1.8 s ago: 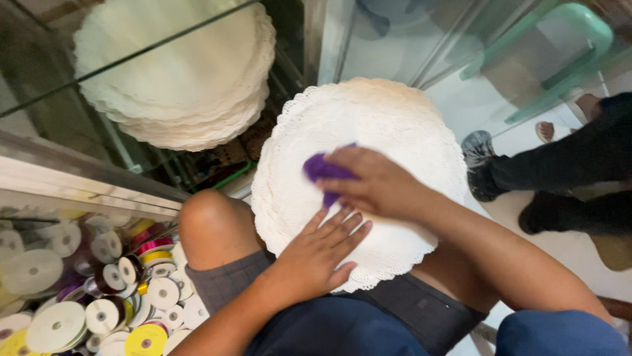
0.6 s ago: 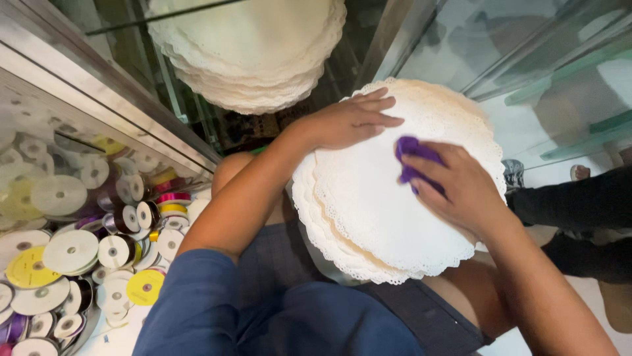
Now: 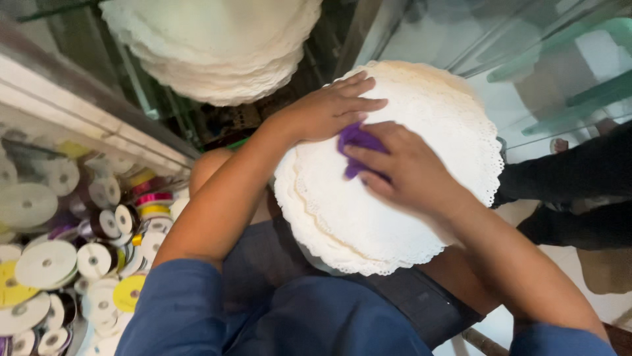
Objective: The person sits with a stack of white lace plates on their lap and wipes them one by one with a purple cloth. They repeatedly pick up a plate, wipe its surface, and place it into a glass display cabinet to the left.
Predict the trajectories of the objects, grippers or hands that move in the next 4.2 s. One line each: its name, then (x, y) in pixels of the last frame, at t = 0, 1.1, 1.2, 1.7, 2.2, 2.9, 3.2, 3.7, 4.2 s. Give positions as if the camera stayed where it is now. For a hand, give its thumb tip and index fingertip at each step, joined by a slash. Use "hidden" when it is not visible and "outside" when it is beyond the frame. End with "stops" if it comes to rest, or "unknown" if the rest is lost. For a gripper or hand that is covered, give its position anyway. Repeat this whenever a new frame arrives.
purple cloth: (359, 148) (454, 188) (439, 194) (444, 125) (339, 161) (370, 210) (448, 140) (589, 115) (558, 126)
left hand: (365, 121)/(386, 109) (367, 132)/(382, 109) (369, 132)/(383, 109) (372, 157)/(384, 102) (358, 104)/(369, 67) (371, 142)/(381, 109) (372, 147)/(380, 109) (361, 125)/(364, 93) (360, 121)/(360, 105)
right hand: (358, 184)/(341, 160) (438, 218)/(438, 190) (426, 228)/(423, 201) (433, 152)/(427, 127) (344, 192)/(328, 173) (374, 248)/(354, 228) (439, 165)/(432, 142) (620, 134)/(616, 106) (586, 141)/(580, 111)

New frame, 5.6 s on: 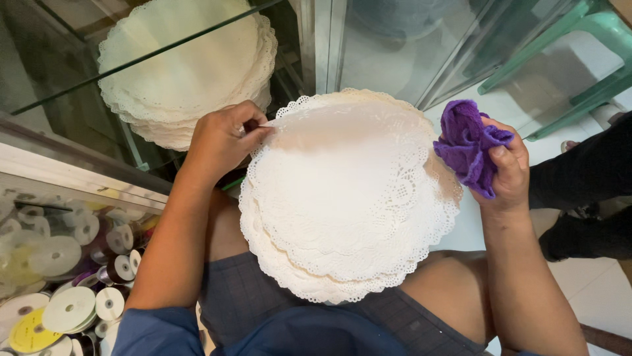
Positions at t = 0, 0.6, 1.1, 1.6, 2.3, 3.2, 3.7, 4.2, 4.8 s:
purple cloth: (470, 145) (459, 146) (459, 150) (461, 148) (460, 149) hidden hidden (393, 221) (370, 199)
white lace paper plate: (342, 178) (329, 155) (329, 154) (330, 152) (330, 152) (376, 162) (369, 203) (311, 153) (182, 54)
left hand: (270, 136)/(263, 134) (264, 126)/(266, 106) (348, 251)/(348, 231) (344, 241)/(336, 234) (343, 235)/(338, 234) (348, 244)/(349, 241) (310, 149)/(309, 129) (255, 99)/(253, 91) (139, 24)/(126, 33)
right hand: (492, 155)/(483, 127) (482, 154)/(471, 129) (482, 157)/(470, 131) (483, 155)/(470, 130) (483, 156)/(471, 131) (373, 233)/(386, 234) (394, 242)/(411, 241) (383, 225)/(392, 213) (380, 224)/(359, 198)

